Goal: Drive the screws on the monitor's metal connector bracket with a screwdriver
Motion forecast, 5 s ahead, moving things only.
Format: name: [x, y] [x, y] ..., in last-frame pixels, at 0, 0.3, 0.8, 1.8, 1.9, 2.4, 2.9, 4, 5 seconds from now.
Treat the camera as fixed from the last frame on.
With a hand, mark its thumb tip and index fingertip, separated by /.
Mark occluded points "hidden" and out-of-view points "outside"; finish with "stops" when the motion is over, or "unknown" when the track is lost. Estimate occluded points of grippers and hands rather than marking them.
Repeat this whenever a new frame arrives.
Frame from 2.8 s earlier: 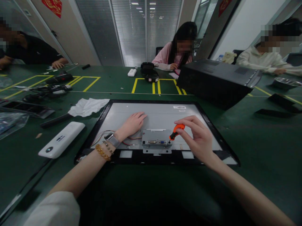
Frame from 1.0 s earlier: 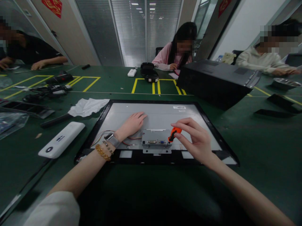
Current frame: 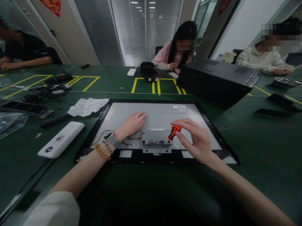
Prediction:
right hand: [177, 133]/[171, 124] [180, 131]/[172, 122] [181, 130]/[172, 121] [183, 128]/[173, 122] [183, 130]/[173, 124] [175, 132]/[172, 125] [178, 130]/[174, 122] [179, 130]/[174, 119] [176, 131]/[172, 122]

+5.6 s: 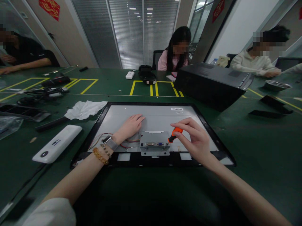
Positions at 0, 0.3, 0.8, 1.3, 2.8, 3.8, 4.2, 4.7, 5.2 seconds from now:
right hand: [175, 132]/[170, 125] [178, 132]/[170, 126] [179, 131]/[173, 119] [176, 132]/[170, 123] [176, 132]/[169, 125] [172, 135]/[168, 125] [174, 134]/[170, 127] [174, 135]/[170, 129] [172, 139]/[168, 133]

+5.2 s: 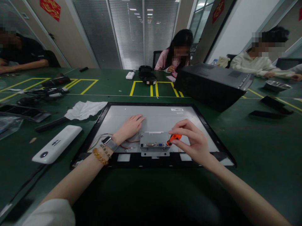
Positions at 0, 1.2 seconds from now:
right hand: [172, 140]/[169, 133] [177, 135]/[169, 127]

